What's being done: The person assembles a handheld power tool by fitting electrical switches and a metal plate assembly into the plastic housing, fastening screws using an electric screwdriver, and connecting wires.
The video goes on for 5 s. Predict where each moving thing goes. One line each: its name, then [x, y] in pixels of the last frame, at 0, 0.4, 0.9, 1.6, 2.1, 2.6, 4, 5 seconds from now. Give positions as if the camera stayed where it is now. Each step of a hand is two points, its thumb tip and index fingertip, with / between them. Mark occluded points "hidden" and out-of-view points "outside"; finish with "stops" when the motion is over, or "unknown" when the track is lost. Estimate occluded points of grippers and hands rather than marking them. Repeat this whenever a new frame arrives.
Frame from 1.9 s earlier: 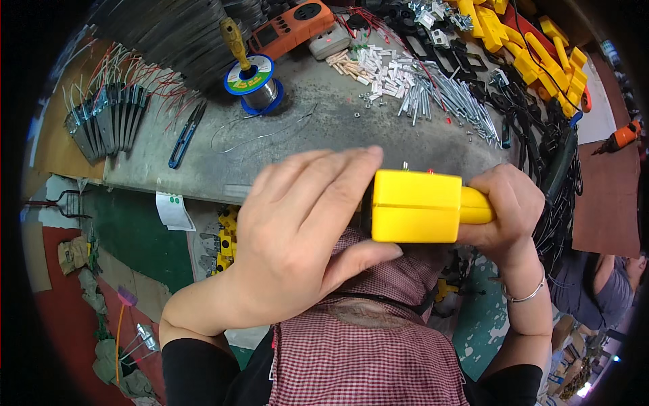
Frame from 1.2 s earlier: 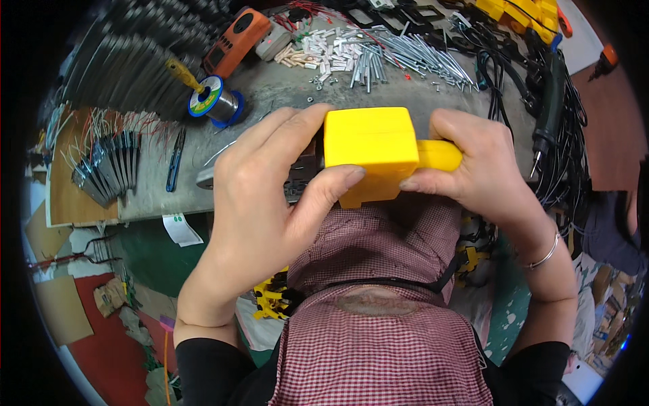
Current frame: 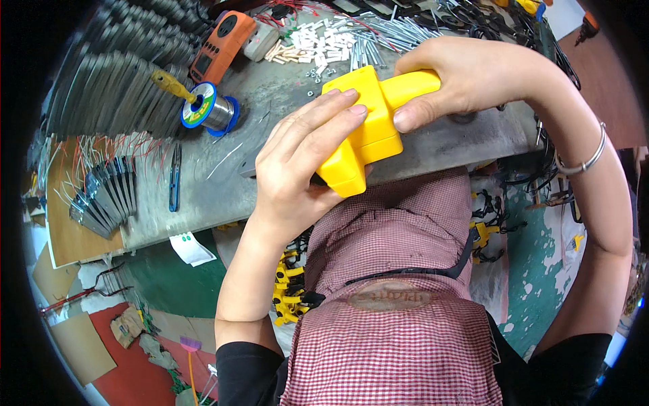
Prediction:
yellow power tool with metal plate: [360, 127] [358, 121] [370, 139] stops
left hand: [361, 161]/[362, 110] [366, 173]/[374, 127] [396, 75]/[400, 63] [407, 64]/[413, 53] [410, 68]/[421, 59] [331, 103]/[341, 93] [362, 113]/[364, 94] [356, 183]/[348, 166]
right hand: [390, 121]/[432, 104] [402, 141]/[415, 102] [447, 79]/[441, 66] [446, 81]/[441, 70] [479, 66]/[477, 60] [464, 64]/[462, 56] [450, 74]/[441, 65] [410, 174]/[401, 155]

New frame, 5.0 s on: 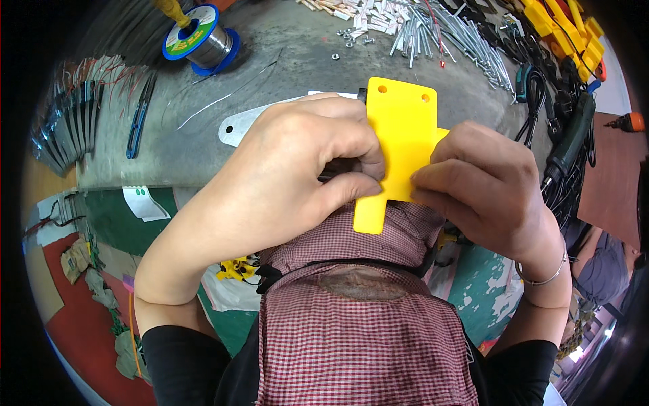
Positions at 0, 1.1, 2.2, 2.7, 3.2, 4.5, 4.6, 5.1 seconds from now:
yellow power tool with metal plate: [402, 142] [402, 142] [402, 142] [402, 142] [402, 142] [400, 166] [398, 166] [400, 172]
long silver bolt: hidden hidden hidden [374, 14] [459, 77] hidden hidden [446, 96]
left hand: [365, 190]/[364, 169] [323, 115]/[331, 96] [391, 37]/[376, 32] [384, 41]/[379, 25] [446, 94]/[458, 84] [442, 125]/[448, 113] [430, 129]/[443, 116] [411, 152]/[433, 99]
right hand: [426, 200]/[430, 182] [515, 161]/[512, 152] [392, 29]/[412, 37] [442, 31]/[442, 39] [484, 192]/[487, 181] [432, 194]/[430, 178] [432, 198]/[434, 177] [438, 206]/[443, 193]

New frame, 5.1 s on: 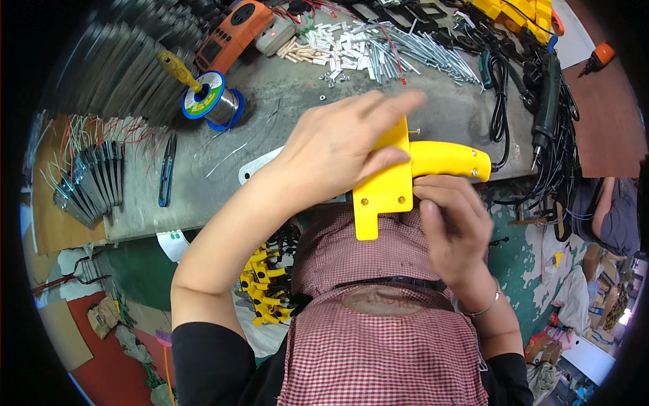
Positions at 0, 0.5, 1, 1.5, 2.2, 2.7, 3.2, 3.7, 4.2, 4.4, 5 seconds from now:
yellow power tool with metal plate: [385, 175] [382, 172] [380, 147] [368, 157] [377, 141] [377, 143] [378, 145] [381, 146] [388, 144] [387, 142] [396, 140]
dark green electric screwdriver: [547, 99] [547, 99] [547, 99] [549, 100] [562, 150] [558, 145] [556, 145] [564, 129] [561, 102] [522, 74] [524, 86]
left hand: [396, 159]/[400, 111] [373, 194]/[350, 122] [358, 151]/[343, 103] [361, 171]/[340, 112] [370, 145]/[337, 96] [371, 151]/[339, 98] [372, 161]/[343, 104] [368, 160]/[343, 103] [370, 158]/[349, 104] [371, 154]/[348, 100] [378, 149]/[349, 100]
right hand: [431, 198]/[429, 184] [431, 167]/[429, 140] [408, 139]/[417, 109] [545, 106]/[563, 90] [629, 169]/[599, 99] [623, 180]/[586, 95] [602, 226]/[573, 120] [619, 176]/[579, 79] [629, 161]/[574, 53] [640, 176]/[547, 5] unknown

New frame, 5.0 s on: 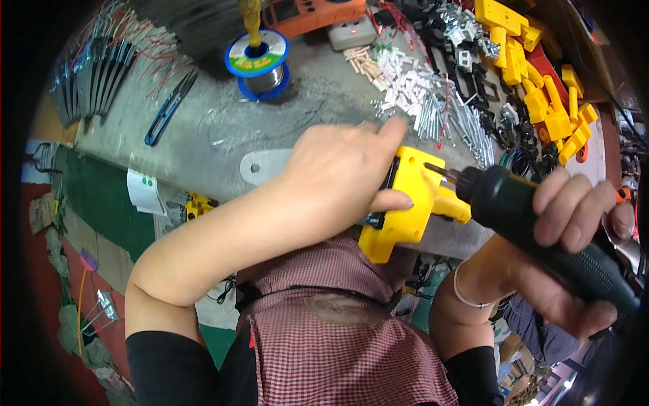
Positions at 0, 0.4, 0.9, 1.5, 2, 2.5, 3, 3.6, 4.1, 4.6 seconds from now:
yellow power tool with metal plate: [411, 195] [416, 191] [420, 185] [422, 182] [427, 178] [389, 189] [381, 191] [387, 194] [398, 194] [399, 195]
dark green electric screwdriver: [548, 235] [507, 188] [487, 307] [472, 326] [449, 327] [529, 212] [508, 191] stops
left hand: [395, 197]/[394, 141] [401, 190]/[398, 139] [403, 191]/[398, 137] [407, 193]/[399, 142] [406, 193]/[399, 141] [364, 213]/[362, 144] [353, 222]/[359, 145] [352, 125]/[354, 121] [344, 158]/[344, 156] [345, 163]/[348, 160]
right hand: [579, 351]/[615, 205] [577, 319]/[586, 161] [488, 401]/[531, 313] outside/[507, 359] [462, 403]/[487, 324] [565, 220]/[558, 202] [548, 193]/[535, 177] [547, 192]/[532, 172] [548, 193]/[536, 173] [546, 189]/[534, 180]

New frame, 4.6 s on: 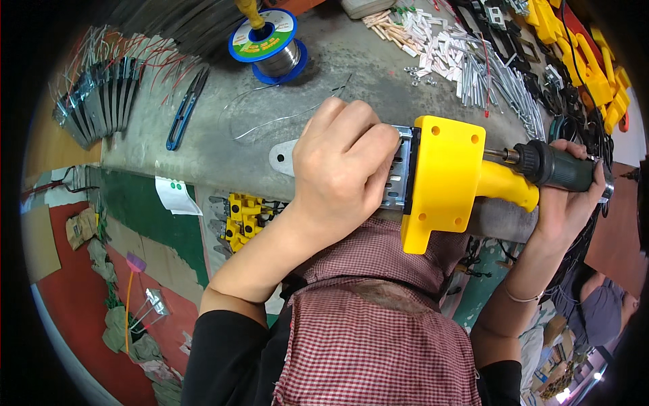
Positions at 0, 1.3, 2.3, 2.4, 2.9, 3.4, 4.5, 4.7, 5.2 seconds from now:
yellow power tool with metal plate: [446, 176] [436, 179] [431, 167] [433, 169] [438, 171] [433, 170] stops
dark green electric screwdriver: [560, 168] [555, 173] [548, 231] [549, 232] [545, 235] [546, 232] [543, 228] stops
left hand: [383, 144]/[386, 141] [389, 78]/[396, 69] [365, 202]/[362, 197] [368, 204]/[366, 198] [374, 205]/[371, 201] [368, 204]/[367, 196] [368, 198]/[373, 188] [371, 199]/[375, 189] [373, 202]/[376, 193]
right hand: [598, 165]/[585, 154] [600, 174]/[586, 147] [589, 241]/[584, 210] [588, 242]/[583, 214] [581, 244]/[575, 220] [581, 243]/[575, 218] [578, 234]/[572, 212] [578, 234]/[571, 212] [581, 238]/[574, 214]

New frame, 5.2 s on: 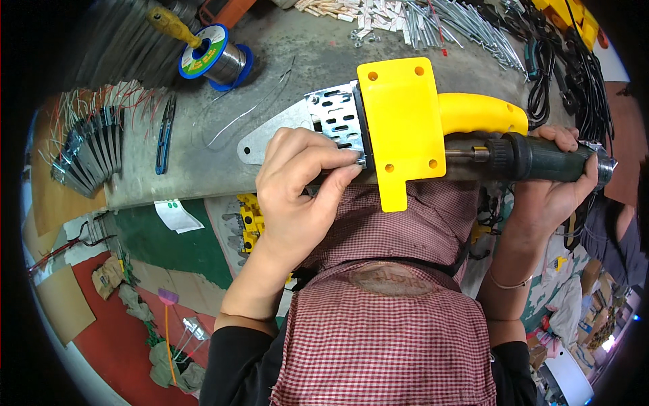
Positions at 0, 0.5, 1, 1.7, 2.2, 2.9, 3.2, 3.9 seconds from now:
yellow power tool with metal plate: [401, 120] [396, 127] [388, 126] [354, 148] [282, 135] [266, 122] stops
dark green electric screwdriver: [546, 159] [543, 168] [574, 161] hidden hidden hidden hidden hidden
black power cord with plug: [540, 79] [540, 79] [540, 79] [551, 54] hidden outside outside outside
left hand: [348, 170]/[345, 159] [346, 172]/[344, 165] [333, 181]/[324, 155] [304, 208]/[273, 150] [228, 166]/[207, 176] [224, 155]/[196, 148] [224, 159]/[195, 150] [226, 162]/[193, 152]
right hand: [592, 160]/[576, 136] [592, 161]/[573, 138] [607, 147]/[585, 124] [581, 35]/[572, 23] unknown

